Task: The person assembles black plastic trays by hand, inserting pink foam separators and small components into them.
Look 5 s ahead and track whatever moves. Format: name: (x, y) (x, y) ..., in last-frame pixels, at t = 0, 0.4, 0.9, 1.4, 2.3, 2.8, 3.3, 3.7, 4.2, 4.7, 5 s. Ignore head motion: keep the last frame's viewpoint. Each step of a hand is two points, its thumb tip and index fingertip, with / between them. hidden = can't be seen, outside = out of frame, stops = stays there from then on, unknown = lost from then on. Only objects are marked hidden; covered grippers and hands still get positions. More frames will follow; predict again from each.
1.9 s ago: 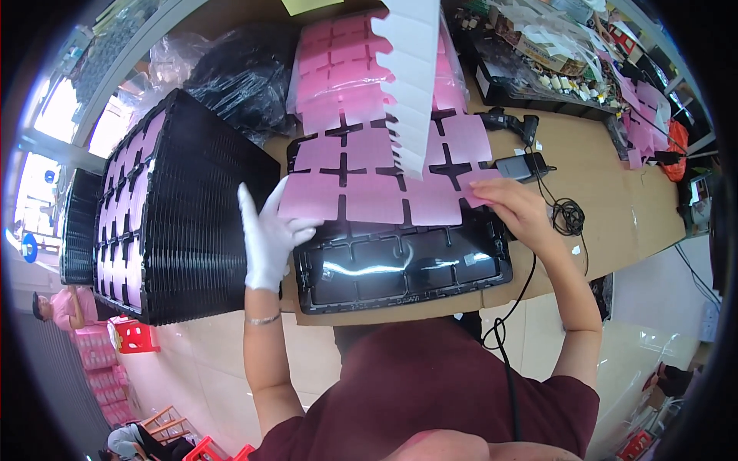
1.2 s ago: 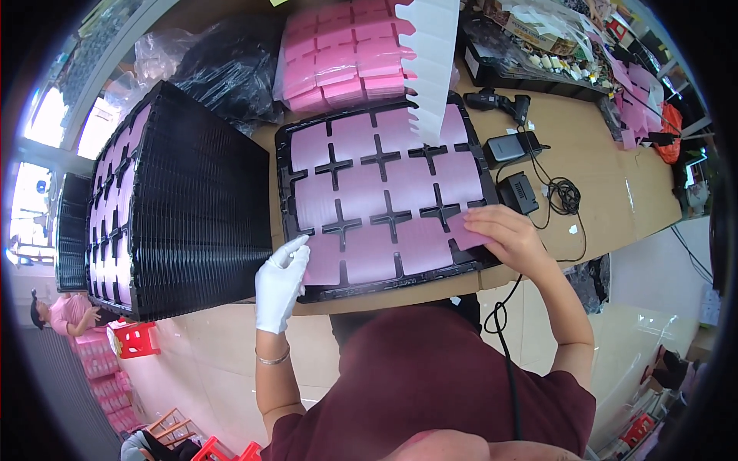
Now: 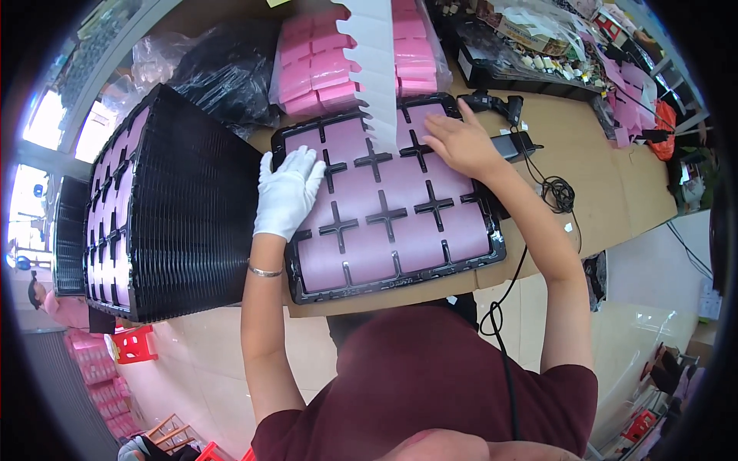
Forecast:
pink foam separator sheet: (382, 190) (380, 189) (380, 189) (380, 189) (344, 200) (131, 219) (127, 212) (129, 201) (109, 212) stops
black plastic tray: (383, 194) (383, 194) (383, 194) (383, 194) (343, 212) (133, 223) (129, 215) (132, 204) (111, 216) stops
long white strip of adhesive tabs: (374, 69) (374, 69) (374, 69) (374, 69) (374, 69) (374, 69) (374, 69) (374, 69) (375, 45) (259, 103) (253, 113)
left hand: (319, 168)/(310, 151) (320, 194)/(319, 190) (321, 272)/(315, 203) (318, 177)/(310, 158) (234, 278)/(192, 231) (80, 272)/(79, 262) (83, 255)/(77, 240) (85, 248)/(82, 232) (367, 199)/(282, 160) (302, 181)/(295, 168) (290, 186)/(284, 177)
right hand: (426, 140)/(422, 121) (446, 167)/(441, 155) (469, 242)/(459, 189) (435, 142)/(431, 131) (532, 129)/(498, 108) (516, 140)/(487, 125) (528, 151)/(494, 146) (516, 148)/(486, 136) (364, 167)/(360, 151) (357, 223)/(349, 238) (331, 241)/(343, 232)

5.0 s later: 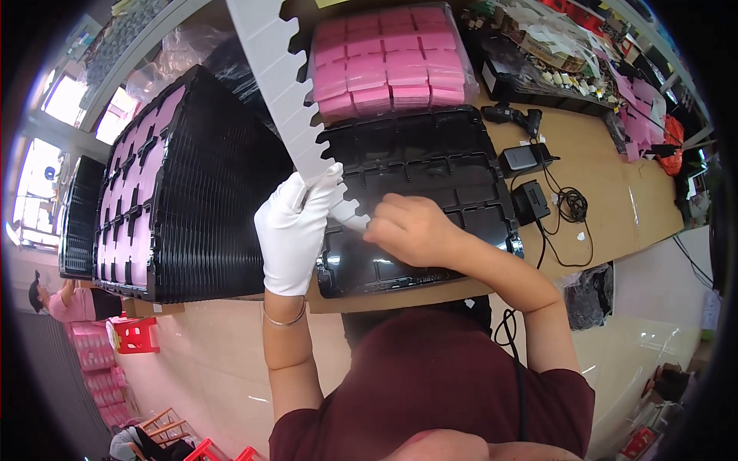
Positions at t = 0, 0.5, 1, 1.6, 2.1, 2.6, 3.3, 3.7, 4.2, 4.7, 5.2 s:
long white strip of adhesive tabs: (288, 109) (230, 129) (258, 120) (273, 113) (290, 107) (321, 110) (318, 114) (279, 80) (532, 128) stops
small white adhesive tab: hidden hidden (418, 125) (449, 122) (457, 131) stops
small white adhesive tab: hidden hidden hidden hidden hidden hidden (475, 230) (482, 237) (483, 238) stops
left hand: (334, 176)/(327, 168) (263, 172)/(261, 163) (282, 172)/(278, 172) (316, 155)/(310, 150) (327, 166)/(327, 163) (324, 142)/(325, 147) (334, 155)/(333, 148) (336, 170)/(324, 154) (350, 231)/(343, 215) (352, 248)/(354, 235) (353, 257)/(357, 243)
right hand: (367, 234)/(379, 227) (343, 152)/(352, 151) (409, 121)/(422, 120) (446, 124)/(455, 113) (342, 209)/(366, 203) (347, 266)/(361, 254) (462, 233)/(479, 222) (489, 221)/(497, 213) (489, 243)/(493, 225) (490, 237)/(496, 235) (489, 236)/(495, 233)

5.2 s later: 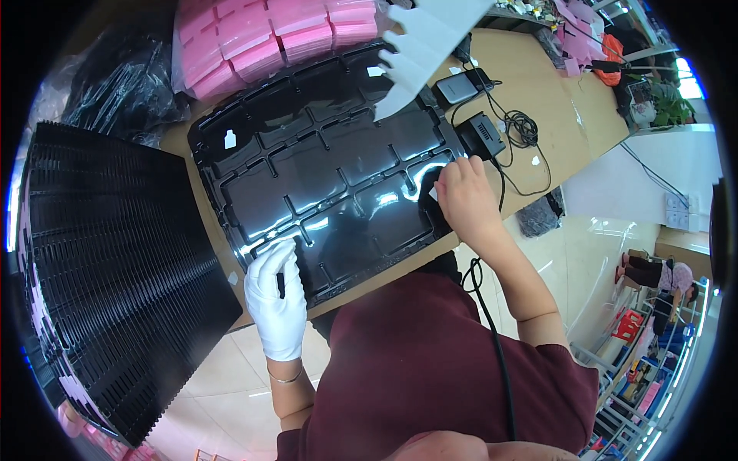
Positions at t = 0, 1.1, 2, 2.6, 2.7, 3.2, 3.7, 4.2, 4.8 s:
small white adhesive tab: (229, 139) (229, 139) (229, 139) (229, 139) (229, 139) (232, 140) (233, 139) (258, 204) hidden
small white adhesive tab: (375, 71) hidden (372, 71) (356, 56) (321, 64) hidden hidden hidden hidden
left hand: (291, 263)/(289, 247) (288, 260)/(287, 245) (294, 263)/(296, 247) (290, 265)/(292, 245) (293, 268)/(294, 248) (296, 273)/(296, 251) (293, 268)/(294, 252) (266, 291)/(258, 273) (267, 303)/(259, 283)
right hand: (438, 184)/(445, 180) (378, 74)/(378, 58) (369, 63)/(380, 58) (368, 40)/(356, 45) (332, 38)/(316, 47) (240, 136)/(242, 122) (241, 132)/(246, 123) (271, 185)/(267, 184) (295, 255)/(293, 245)

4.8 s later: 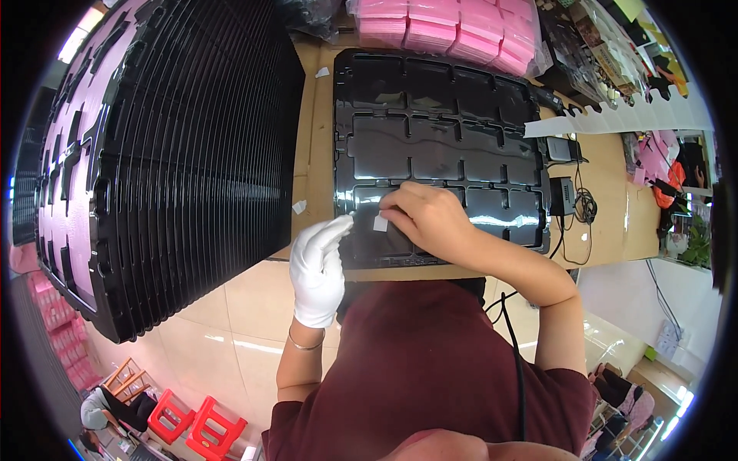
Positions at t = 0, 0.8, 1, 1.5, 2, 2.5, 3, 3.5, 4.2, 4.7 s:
pink foam separator sheet: hidden hidden hidden hidden hidden (437, 7) (470, 76) (458, 147) (453, 153) (454, 153)
small white adhesive tab: (381, 222) (377, 224) (398, 273) hidden hidden hidden hidden hidden hidden hidden
left hand: (333, 244)/(343, 220) (333, 243)/(346, 217) (336, 237)/(348, 212) (334, 220)/(354, 198) (385, 170)/(404, 145) (449, 98)/(446, 83) (394, 43)/(411, 52) (389, 178)/(366, 136) (377, 189)/(354, 148) (386, 110)/(370, 79)
right hand: (387, 212)/(389, 203) (383, 217)/(386, 210) (402, 267)/(404, 260) (649, 58)/(638, 50) (536, 57)/(535, 48) (521, 28)/(515, 22) (590, 118)/(581, 104) (536, 221)/(536, 211) (527, 230)/(525, 216) (535, 142)/(530, 120)

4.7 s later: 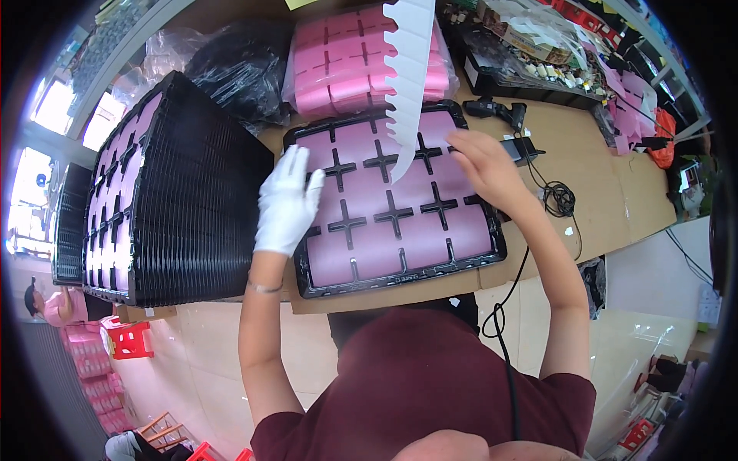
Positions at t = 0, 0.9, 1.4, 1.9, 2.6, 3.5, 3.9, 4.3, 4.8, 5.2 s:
black plastic tray: (390, 195) (390, 195) (390, 195) (390, 195) (375, 184) (132, 194) (139, 193) (115, 198) stops
pink foam separator sheet: (389, 191) (389, 191) (389, 191) (389, 191) (374, 183) (129, 191) (136, 190) (113, 195) stops
long white strip of adhesive tabs: (411, 81) (411, 81) (411, 81) (411, 81) (411, 81) (411, 81) (411, 81) (439, 51) (293, 92) (282, 97)
left hand: (318, 172)/(303, 151) (337, 219)/(329, 193) (333, 264)/(324, 194) (324, 162)/(315, 142) (303, 235)/(260, 189) (86, 241)/(83, 221) (87, 235)/(88, 215) (167, 288)/(139, 257) (341, 169)/(337, 154) (327, 165)/(322, 152)
right hand: (459, 155)/(449, 137) (459, 200)/(456, 180) (462, 235)/(458, 182) (438, 131)/(437, 117) (513, 135)/(479, 123) (537, 160)/(502, 150) (554, 151)/(537, 129) (411, 141)/(411, 134) (396, 207)/(368, 194) (346, 217)/(371, 214)

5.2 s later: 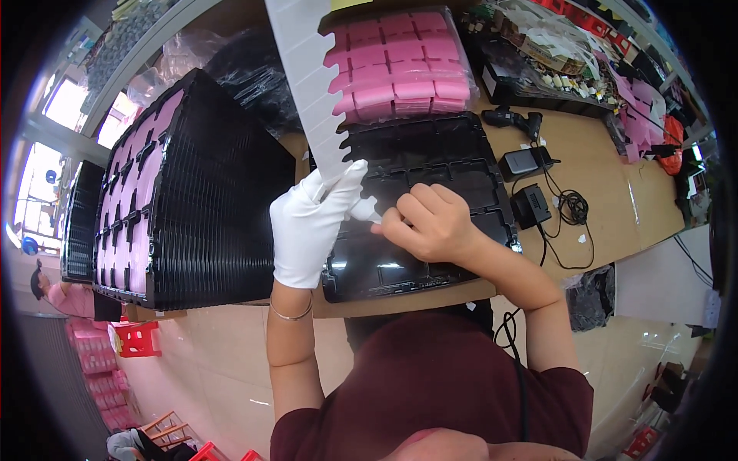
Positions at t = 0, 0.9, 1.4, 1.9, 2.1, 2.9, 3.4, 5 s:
long white strip of adhesive tabs: (314, 104) (270, 121) (466, 106) (506, 88) (506, 88) (506, 88) (506, 88) (383, 137)
small white adhesive tab: hidden (374, 189) (393, 200) (407, 209) (362, 174) (341, 162) stops
small white adhesive tab: hidden (378, 212) (389, 224) (396, 231) (364, 239) (353, 236) (382, 238) (449, 153)
short translucent backing strip: hidden (397, 230) (414, 219) (396, 257) (372, 263) (363, 256) (367, 254) hidden
left hand: (359, 174)/(352, 161) (300, 173)/(290, 162) (394, 248)/(361, 217) (397, 259)/(389, 269) (375, 264)/(368, 275) (364, 266)/(359, 273) (351, 260)/(351, 252) (384, 202)/(375, 188)
right hand: (375, 225)/(401, 223) (380, 188)/(385, 209) (421, 176)/(410, 194) (412, 214)/(413, 220) (367, 175)/(373, 177) (359, 228)/(364, 240) (386, 237)/(395, 243) (403, 238)/(409, 228)

